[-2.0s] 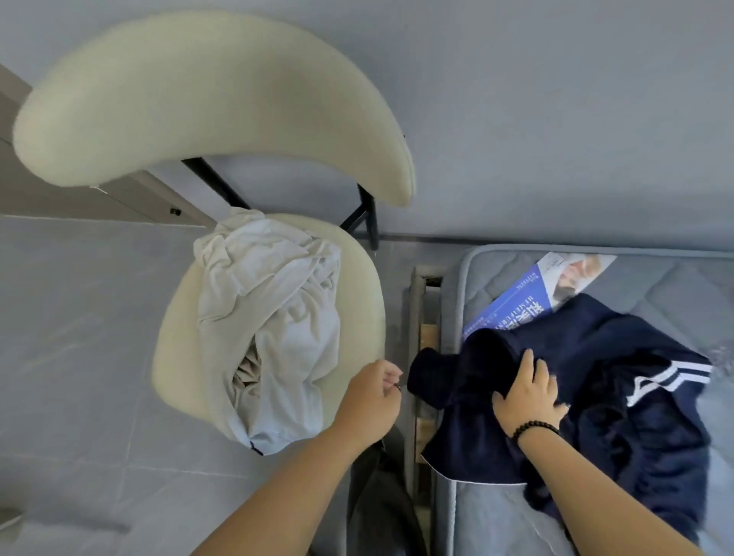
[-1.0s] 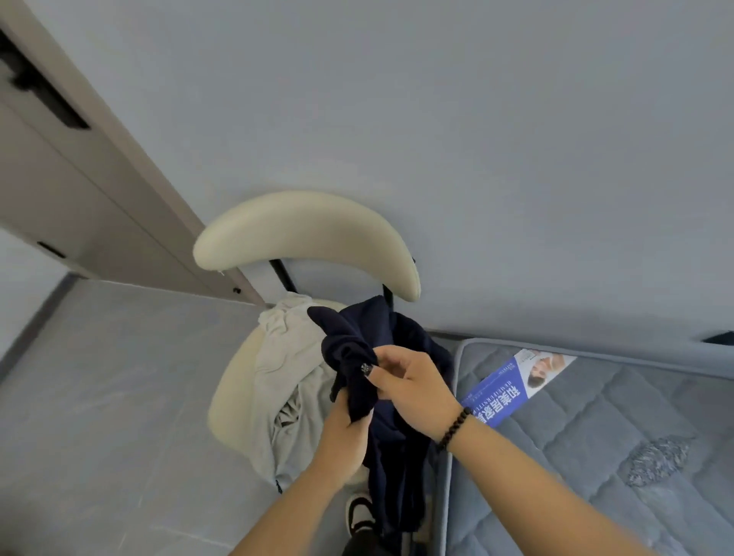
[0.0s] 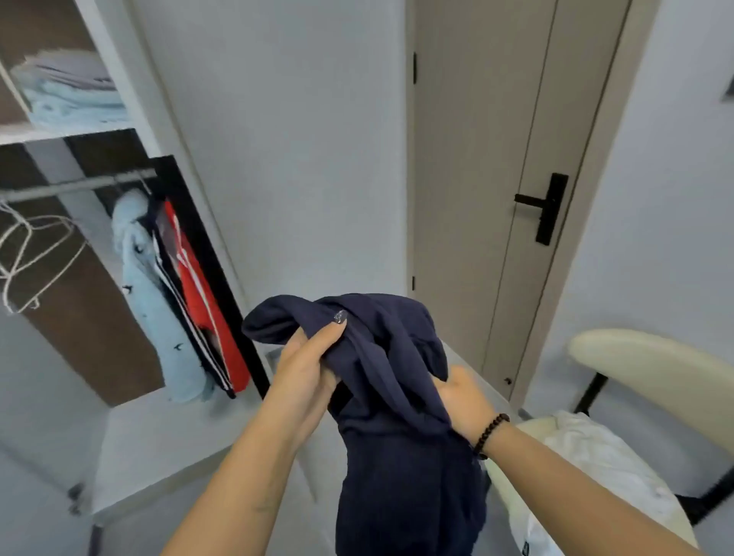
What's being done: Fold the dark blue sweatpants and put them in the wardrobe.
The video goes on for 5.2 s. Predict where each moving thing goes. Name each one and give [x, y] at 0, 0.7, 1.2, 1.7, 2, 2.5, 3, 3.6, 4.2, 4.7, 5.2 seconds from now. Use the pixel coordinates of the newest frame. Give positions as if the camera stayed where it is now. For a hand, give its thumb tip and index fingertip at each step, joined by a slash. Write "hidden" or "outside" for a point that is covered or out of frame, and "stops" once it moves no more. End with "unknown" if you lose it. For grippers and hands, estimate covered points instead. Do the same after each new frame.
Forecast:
dark blue sweatpants with white stripes: [396, 413] [205, 407] [160, 391] outside outside outside outside outside outside outside outside
left hand: [346, 317]/[351, 312] [182, 437]/[184, 425] [67, 291]/[91, 282] outside outside outside outside outside outside outside outside
right hand: [414, 379]/[429, 400] [220, 318]/[208, 319] [152, 332]/[160, 318] [66, 339]/[64, 334] outside outside [13, 333]/outside outside/[38, 361] [27, 319]/[32, 313] outside outside

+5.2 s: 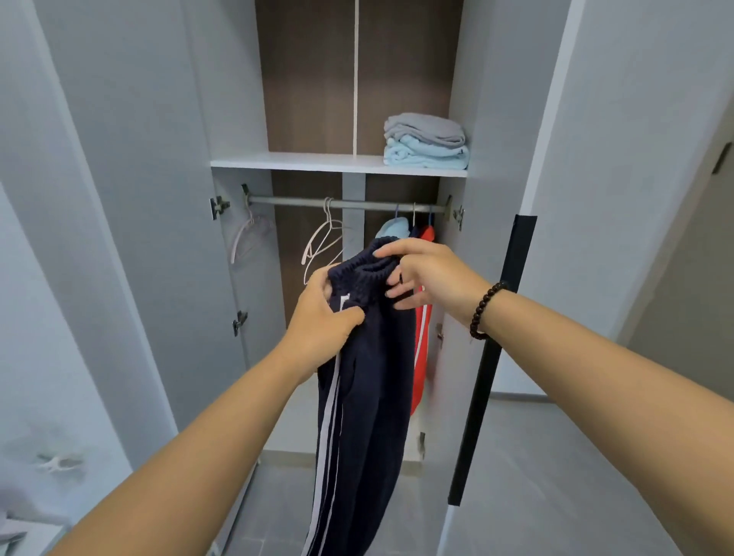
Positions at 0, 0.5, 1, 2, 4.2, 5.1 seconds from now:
dark blue sweatpants with white stripes: [369, 395] [365, 389] [332, 398] [267, 442] outside outside
left hand: [358, 315]/[355, 272] [329, 310]/[343, 268] [300, 302]/[313, 296] [278, 495]/[264, 481] outside outside
right hand: [400, 275]/[372, 257] [352, 290]/[363, 267] [317, 269]/[343, 239] [265, 387]/[269, 386] outside outside

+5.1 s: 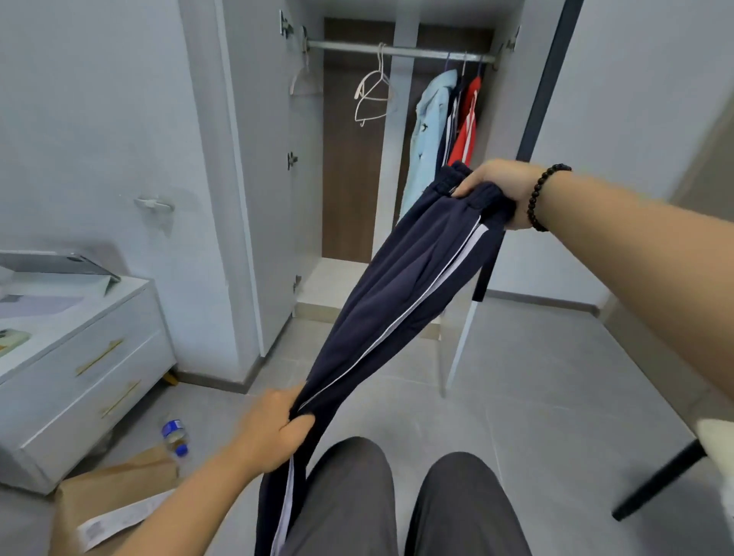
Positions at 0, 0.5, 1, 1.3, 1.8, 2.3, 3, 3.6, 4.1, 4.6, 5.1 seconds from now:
dark blue sweatpants with white stripes: [378, 315] [523, 410] [533, 522] [442, 528] [312, 511] [323, 509] [449, 439] [456, 530] [442, 550] [444, 555] outside
left hand: [306, 418]/[306, 427] [529, 488]/[569, 428] [508, 522]/[497, 459] [279, 470]/[269, 436] [274, 518]/[286, 533] [278, 511]/[286, 536] [409, 351]/[410, 367] [429, 439]/[456, 479] [425, 452]/[434, 454] [418, 468]/[438, 475] [430, 456]/[444, 470]
right hand: [452, 197]/[458, 197] outside [588, 305]/[611, 307] [436, 330]/[448, 327] [277, 433]/[296, 406] [305, 429]/[311, 412] [481, 432]/[484, 404] [467, 474]/[467, 448] [443, 492]/[438, 466] [445, 507]/[437, 481] [450, 517]/[442, 496]

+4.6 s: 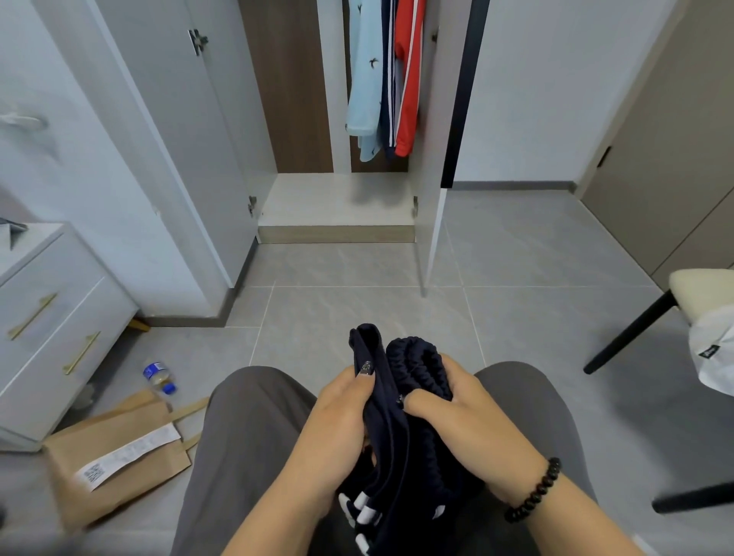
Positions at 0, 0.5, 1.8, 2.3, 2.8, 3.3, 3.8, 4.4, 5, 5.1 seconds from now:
dark blue sweatpants with white stripes: [404, 447] [405, 450] [407, 411] [305, 246] [242, 218] [404, 378] [391, 394] [344, 396] [335, 404] [346, 404]
left hand: [371, 366]/[395, 369] [376, 352]/[398, 363] [336, 362]/[380, 336] [305, 254]/[239, 207] [283, 268]/[275, 178] [446, 410]/[441, 372] [288, 366]/[282, 350] [264, 374]/[269, 374] [244, 409]/[246, 392] [229, 414]/[230, 396]
right hand: [398, 401]/[391, 376] [405, 410]/[399, 389] [400, 343]/[413, 341] [294, 158]/[304, 162] [350, 105]/[350, 113] [548, 357]/[554, 354] [419, 313]/[420, 300] [273, 328]/[281, 318] [264, 290]/[261, 283] [249, 330]/[252, 314]

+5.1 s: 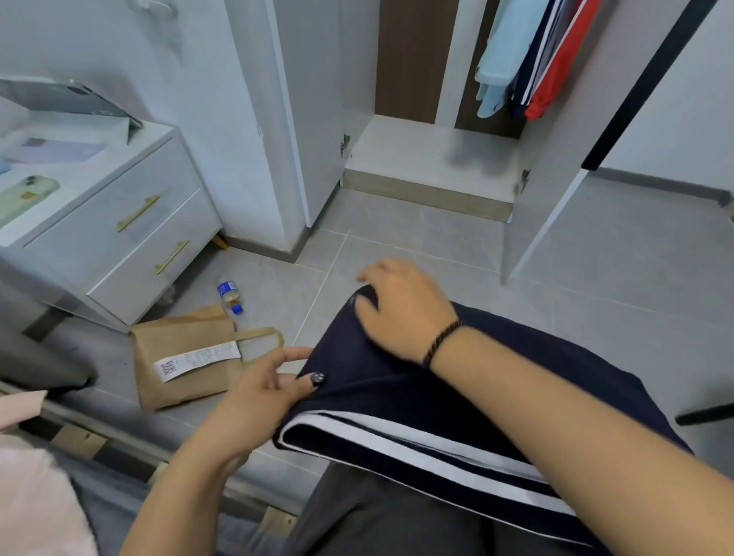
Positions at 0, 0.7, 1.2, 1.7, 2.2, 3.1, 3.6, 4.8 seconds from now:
dark blue sweatpants with white stripes: [447, 407] [507, 412] [504, 404] [328, 390] [402, 403] [411, 404] [360, 410] [405, 396]
left hand: [319, 377]/[322, 357] [356, 364]/[358, 376] [322, 340]/[334, 342] [157, 315]/[173, 319] [399, 281]/[405, 274] [397, 375]/[339, 348] [295, 364]/[279, 377] [411, 546]/[408, 440]
right hand: [355, 293]/[358, 273] [438, 469]/[432, 459] [431, 424]/[420, 390] [330, 457]/[369, 351] [460, 361]/[447, 350] [457, 388]/[452, 397] [431, 389]/[471, 420] [479, 365]/[486, 388]

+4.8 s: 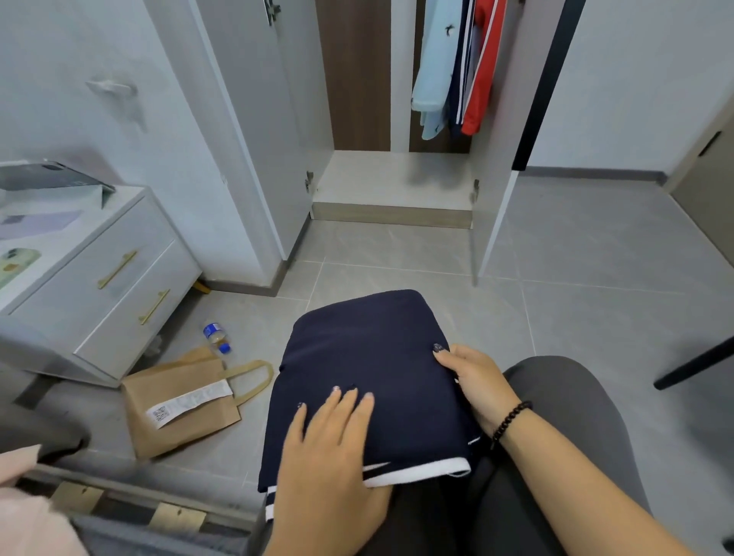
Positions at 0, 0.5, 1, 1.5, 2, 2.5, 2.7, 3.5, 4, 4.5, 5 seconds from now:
dark blue sweatpants with white stripes: [367, 384] [343, 389] [358, 377] [377, 398] [365, 409] [365, 394] [349, 397] [354, 364] [357, 411] [368, 367] [410, 259]
left hand: [385, 513]/[373, 421] [317, 458]/[261, 411] [250, 467]/[268, 399] [274, 499]/[319, 440] [313, 394]/[288, 397] [305, 405]/[298, 411] [307, 407]/[300, 410] [290, 403]/[316, 371] [262, 475]/[294, 445] [322, 337]/[325, 341] [377, 236]/[377, 238]
right hand: [429, 347]/[437, 366] [383, 334]/[387, 332] [424, 321]/[410, 317] [436, 377]/[448, 369] [305, 316]/[328, 317] [312, 320]/[325, 290] [358, 362]/[381, 313] [409, 385]/[397, 377] [402, 402]/[393, 402] [414, 353]/[409, 348] [445, 249]/[444, 252]

